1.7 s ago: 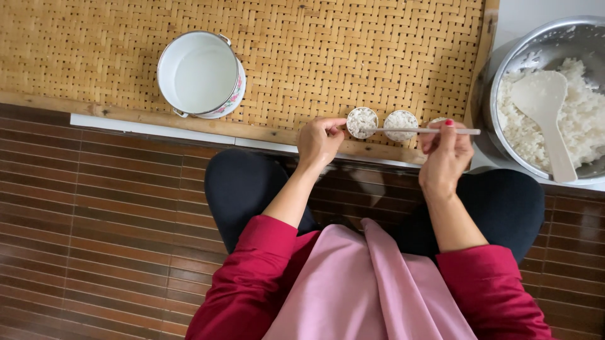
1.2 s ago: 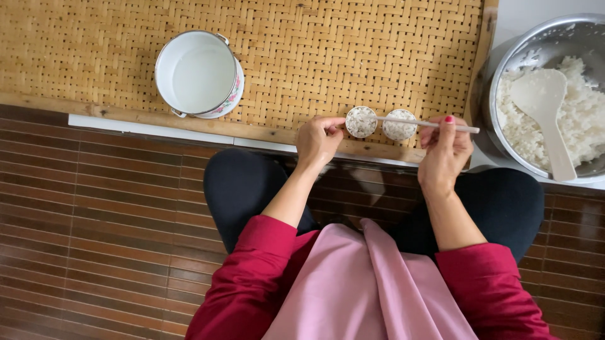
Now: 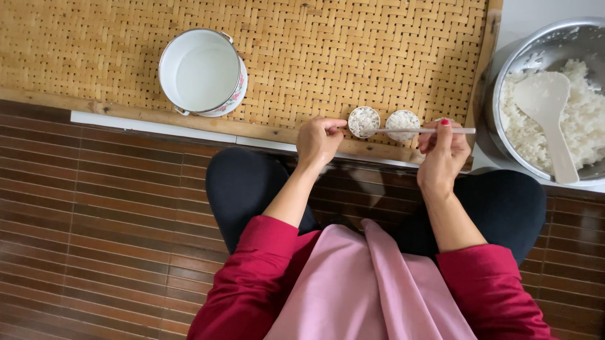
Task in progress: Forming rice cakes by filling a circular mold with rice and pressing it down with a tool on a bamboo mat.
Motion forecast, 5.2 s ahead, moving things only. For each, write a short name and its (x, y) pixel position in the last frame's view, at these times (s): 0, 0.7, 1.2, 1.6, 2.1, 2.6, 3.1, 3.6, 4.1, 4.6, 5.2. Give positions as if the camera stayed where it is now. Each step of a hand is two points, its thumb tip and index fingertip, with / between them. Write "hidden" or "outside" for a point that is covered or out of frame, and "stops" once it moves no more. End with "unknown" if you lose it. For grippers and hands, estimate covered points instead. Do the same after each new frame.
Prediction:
pale pink chopstick: (420, 130) (418, 127) (416, 120) (420, 122) (421, 122) (416, 124) (405, 128) (410, 123) (433, 125) (426, 125) (428, 120)
right hand: (449, 120)/(434, 126) (449, 118)/(432, 123) (443, 114)/(426, 116) (454, 116)/(436, 118) (454, 117)/(436, 120) (448, 118)/(431, 122) (432, 119)/(415, 125) (440, 117)/(421, 120) (466, 119)/(447, 123) (454, 116)/(436, 123) (459, 115)/(441, 116)

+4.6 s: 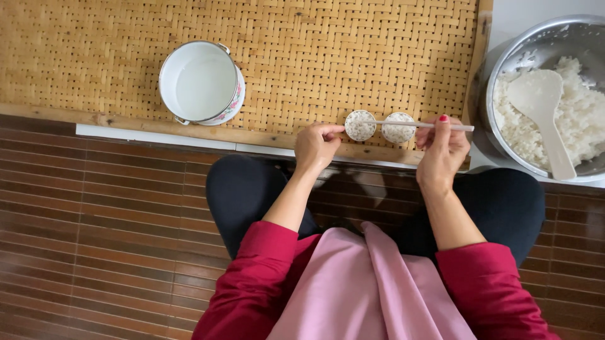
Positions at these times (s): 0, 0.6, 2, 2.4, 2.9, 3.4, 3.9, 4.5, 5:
pale pink chopstick: (421, 125) (422, 120) (429, 127) (418, 125) (417, 121) (408, 118) (426, 122) (433, 138) (414, 160)
right hand: (448, 115)/(431, 122) (453, 113)/(436, 116) (461, 114)/(440, 122) (448, 113)/(430, 121) (448, 112)/(431, 118) (436, 111)/(419, 114) (459, 113)/(441, 120) (458, 127)/(439, 135) (415, 150)/(406, 157)

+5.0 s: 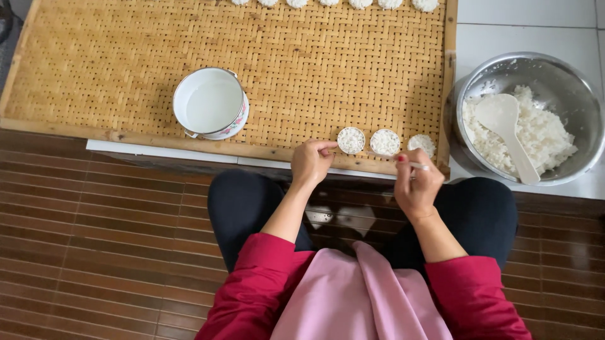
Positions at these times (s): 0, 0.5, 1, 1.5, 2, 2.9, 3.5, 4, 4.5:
pale pink chopstick: (402, 162) (406, 156) (471, 142) (377, 173) (322, 163) (323, 164) (323, 164) (308, 156) (282, 154)
metal ring mold: (385, 143) (385, 143) (385, 143) (385, 143) (385, 143) (387, 143) (388, 142) (377, 133) (319, 136)
left hand: (332, 159)/(337, 147) (331, 157)/(337, 146) (331, 157)/(336, 148) (345, 134)/(344, 153) (311, 126)/(326, 141) (315, 128)/(330, 140) (316, 128)/(330, 140) (297, 120)/(315, 131) (268, 121)/(287, 128)
right hand: (402, 153)/(395, 161) (411, 147)/(401, 157) (498, 140)/(482, 140) (373, 175)/(366, 170) (388, 162)/(402, 124) (379, 159)/(391, 119) (388, 162)/(390, 118) (374, 150)/(387, 108) (319, 148)/(316, 108)

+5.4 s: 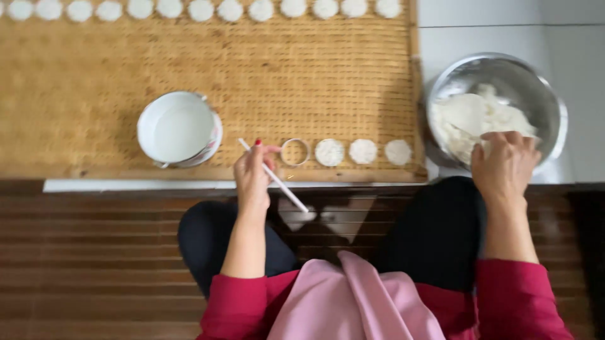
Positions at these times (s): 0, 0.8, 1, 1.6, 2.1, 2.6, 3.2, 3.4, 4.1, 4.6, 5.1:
pale pink chopstick: (273, 177) (285, 175) (288, 175) (291, 174) (291, 174) (292, 174) (291, 174) (291, 173) (289, 173) stops
white rice paddle: (476, 127) (479, 121) (469, 125) (454, 131) (454, 135) (457, 142) (461, 132) (463, 132) (463, 134) (470, 142) (468, 143)
left hand: (258, 146)/(277, 150) (273, 141)/(289, 151) (277, 141)/(292, 150) (281, 141)/(296, 150) (280, 140)/(296, 149) (282, 139)/(297, 149) (282, 139)/(297, 149) (282, 139)/(297, 148) (279, 139)/(294, 148) (277, 139)/(292, 147) (275, 139)/(286, 138)
right hand: (480, 149)/(485, 139) (494, 138)/(491, 128) (482, 140)/(477, 132) (465, 150)/(460, 138) (469, 154)/(462, 139) (468, 165)/(466, 147) (471, 159)/(470, 139) (473, 160)/(474, 139) (473, 160)/(471, 140) (483, 165)/(479, 147) (481, 170)/(481, 150)

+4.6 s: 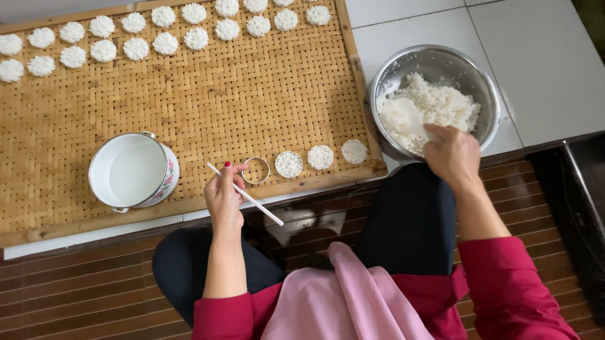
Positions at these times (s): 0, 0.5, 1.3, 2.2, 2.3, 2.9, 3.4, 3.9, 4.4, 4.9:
white rice paddle: (416, 127) (413, 128) (409, 124) (406, 113) (407, 111) (305, 147) (256, 155) (249, 154) (286, 142) (424, 95)
left hand: (227, 162)/(245, 167) (225, 163)/(237, 160) (225, 167)/(236, 163) (228, 170)/(239, 167) (228, 170)/(239, 166) (238, 173)/(238, 166) (240, 173)/(240, 160) (239, 173)/(242, 162) (239, 174)/(244, 164) (246, 177)/(252, 171)
right hand: (432, 146)/(426, 129) (430, 152)/(427, 132) (424, 145)/(418, 127) (423, 134)/(418, 115) (422, 134)/(419, 114) (337, 162)/(325, 141) (299, 165)/(276, 152) (295, 163)/(273, 153) (323, 163)/(313, 145) (445, 114)/(440, 94)

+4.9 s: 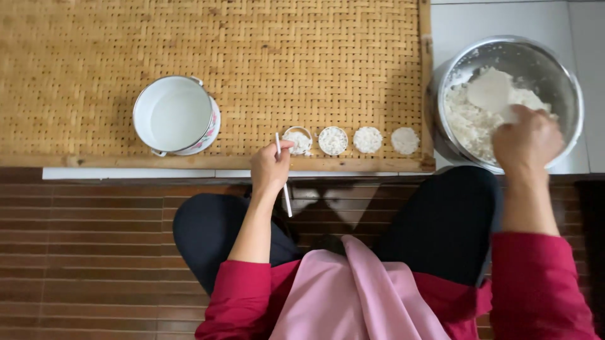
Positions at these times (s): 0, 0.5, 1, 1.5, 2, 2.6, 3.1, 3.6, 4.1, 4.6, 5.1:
white rice paddle: (501, 106) (479, 115) (437, 120) (307, 138) (341, 126) (503, 109) (486, 107) stops
left hand: (284, 153)/(291, 147) (285, 153)/(294, 147) (283, 153)/(289, 146) (282, 150)/(288, 141) (282, 148)/(286, 139) (278, 136)/(291, 139) (268, 132)/(283, 136) stops
right hand: (515, 130)/(515, 108) (494, 140)/(490, 119) (462, 151)/(456, 128) (350, 159)/(328, 143) (365, 153)/(361, 128) (497, 117)/(500, 108) (302, 154)/(313, 149) (305, 142)/(306, 141) (323, 132)/(321, 132) (317, 127)/(320, 127) (313, 143)/(315, 144)

